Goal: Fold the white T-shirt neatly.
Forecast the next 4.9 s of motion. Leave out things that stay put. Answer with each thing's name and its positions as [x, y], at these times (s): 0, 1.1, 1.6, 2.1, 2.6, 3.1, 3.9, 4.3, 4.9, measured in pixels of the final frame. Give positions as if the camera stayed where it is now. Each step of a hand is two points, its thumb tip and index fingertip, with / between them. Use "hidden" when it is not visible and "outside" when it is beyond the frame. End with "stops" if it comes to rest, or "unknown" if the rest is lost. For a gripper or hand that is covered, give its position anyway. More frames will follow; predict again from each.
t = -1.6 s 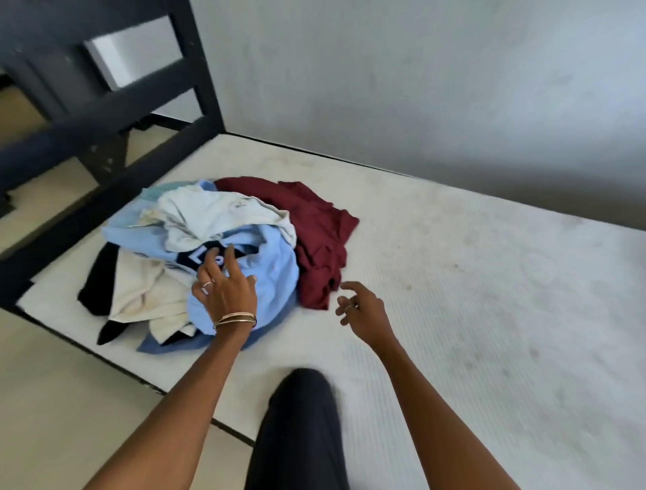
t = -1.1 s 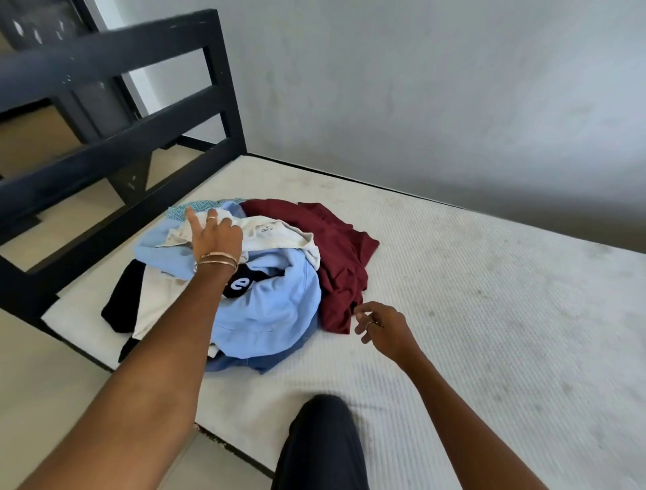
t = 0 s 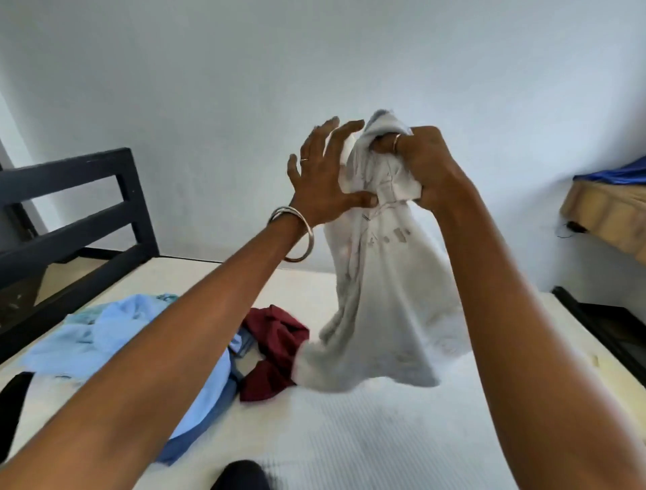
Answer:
white printed T-shirt: [389, 283] [416, 305] [370, 340] [389, 323] [405, 328] [417, 337] [398, 304] [375, 293] [415, 333]
left hand: [386, 204]/[362, 137] [369, 210]/[351, 219] [406, 213]/[401, 217] [368, 190]/[361, 190] [345, 208]/[318, 206] [360, 290]/[354, 269] [381, 184]/[386, 171] [375, 175]/[390, 166] [391, 246]/[368, 217]
right hand: [376, 144]/[370, 145] [478, 268]/[488, 284] [393, 298]/[408, 259] [435, 353]/[442, 343] [498, 280]/[497, 299] [535, 244]/[528, 229] [451, 326]/[440, 316] [372, 295]/[393, 278] [416, 230]/[450, 237]

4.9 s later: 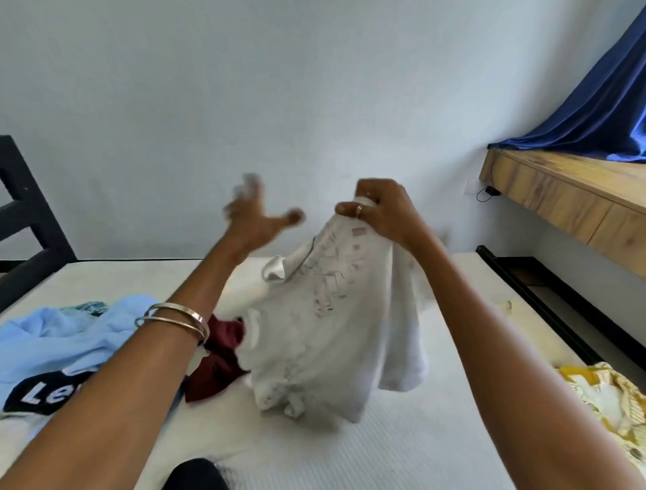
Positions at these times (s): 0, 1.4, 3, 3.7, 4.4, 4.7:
white printed T-shirt: [338, 308] [338, 414] [360, 380] [362, 353] [364, 370] [365, 377]
left hand: [309, 225]/[286, 197] outside/[248, 480] [257, 472]/[265, 456] [295, 380]/[281, 375] unknown
right hand: [329, 206]/[361, 210] outside [509, 474]/[501, 473] [469, 418]/[483, 441] unknown

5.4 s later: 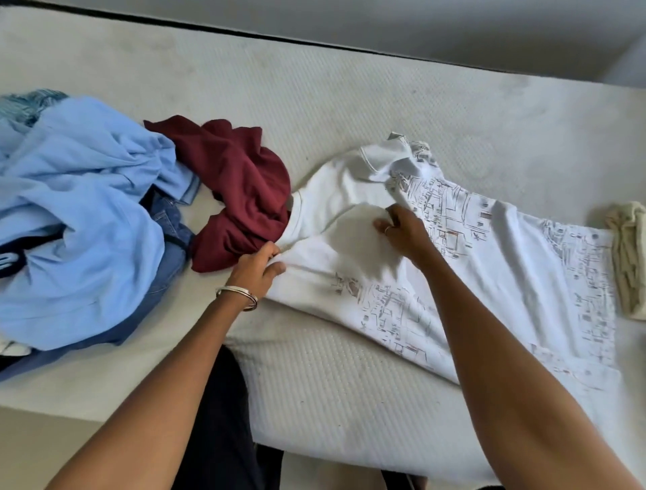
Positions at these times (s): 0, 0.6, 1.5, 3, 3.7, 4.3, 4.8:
white printed T-shirt: [424, 268] [430, 276] [443, 272] [434, 275] [443, 279] [435, 281] [441, 287]
left hand: [283, 266]/[274, 260] [271, 280]/[285, 266] [284, 284]/[281, 276] [385, 337]/[388, 306] [430, 366]/[456, 370] [429, 208]/[459, 184] [421, 193]/[418, 178]
right hand: [379, 224]/[385, 223] [439, 333]/[423, 332] [429, 256]/[418, 273] [531, 362]/[537, 346] [545, 376]/[578, 358] [544, 265]/[561, 219] [571, 252]/[590, 245]

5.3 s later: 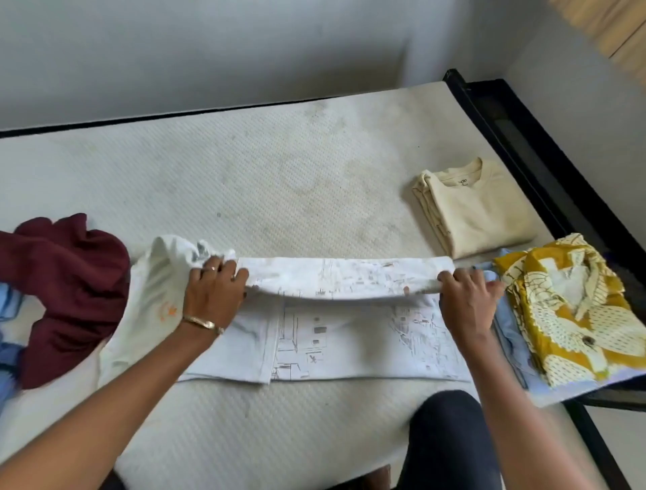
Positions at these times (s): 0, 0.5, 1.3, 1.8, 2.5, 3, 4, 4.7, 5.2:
white printed T-shirt: [298, 318] [291, 324] [292, 334] [299, 325] [294, 327] [288, 327] [293, 325] [287, 323] [303, 319]
left hand: [231, 294]/[230, 282] [228, 332]/[207, 324] [163, 343]/[155, 312] [170, 284]/[187, 282] [160, 280]/[168, 272] [162, 305]/[195, 291] [155, 272]/[165, 273] [263, 345]/[263, 299] [273, 355]/[313, 310]
right hand: [461, 305]/[452, 293] [398, 342]/[386, 325] [224, 341]/[218, 328] [234, 355]/[200, 340] [268, 304]/[262, 298] [215, 371]/[228, 371] [270, 295]/[284, 275] [287, 333]/[296, 296] [374, 322]/[377, 289]

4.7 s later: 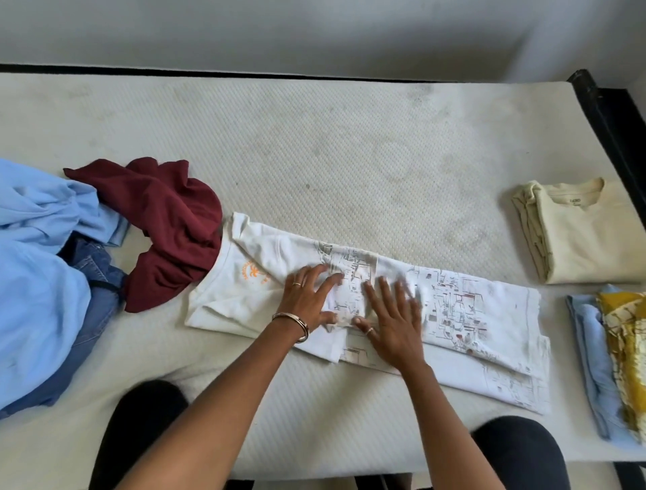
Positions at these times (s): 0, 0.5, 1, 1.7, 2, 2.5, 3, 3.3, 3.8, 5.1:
white printed T-shirt: [363, 308] [374, 306] [357, 304] [332, 299] [325, 295] [325, 295] [292, 286] [273, 280] [272, 280] [339, 333]
left hand: [335, 323]/[342, 279] [345, 335]/[392, 302] [360, 343]/[403, 310] [406, 294]/[408, 309] [413, 326]/[395, 309] [421, 332]/[414, 319] [355, 283]/[346, 275] [227, 279]/[219, 271] [219, 286]/[213, 259] [296, 332]/[282, 328]
right hand: [365, 318]/[377, 283] [451, 328]/[460, 296] [502, 340]/[550, 350] [409, 334]/[412, 306] [465, 340]/[467, 332] [435, 338]/[442, 332] [427, 343]/[420, 319] [355, 311]/[355, 306] [298, 292]/[313, 297] [375, 357]/[399, 357]

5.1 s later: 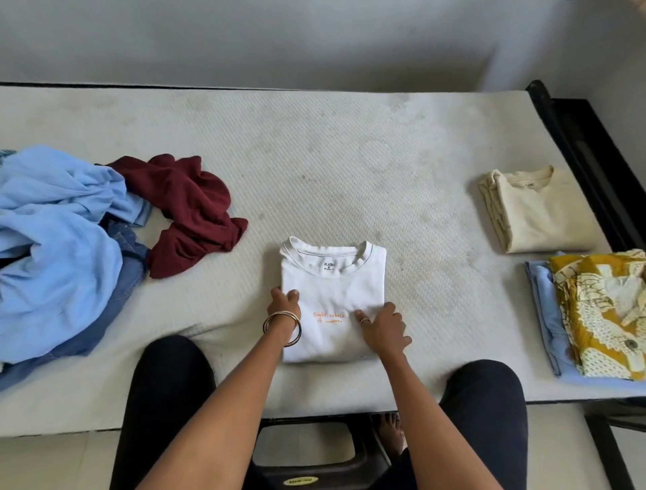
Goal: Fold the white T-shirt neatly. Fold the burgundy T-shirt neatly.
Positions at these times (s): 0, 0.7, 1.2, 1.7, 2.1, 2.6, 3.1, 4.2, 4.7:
white printed T-shirt: [332, 300] [335, 300] [474, 253] [550, 202] [541, 200] [550, 207] stops
burgundy T-shirt: [190, 209] [190, 209] [190, 209] [190, 209] [190, 209] [190, 209] [190, 209] [286, 207] [369, 181]
left hand: [295, 292]/[282, 292] [299, 289]/[300, 296] [447, 225]/[446, 220] [531, 210]/[531, 205] [494, 249]/[495, 241] [412, 250]/[420, 252] [173, 267]/[172, 248] [238, 225]/[213, 191] [284, 164]/[283, 149]
right hand: [362, 312]/[383, 315] [371, 301]/[371, 305] [530, 254]/[526, 243] [592, 203]/[601, 194] [543, 226]/[551, 213] [474, 255]/[459, 235] [275, 257]/[263, 243] [279, 185]/[260, 173] [412, 166]/[429, 171]

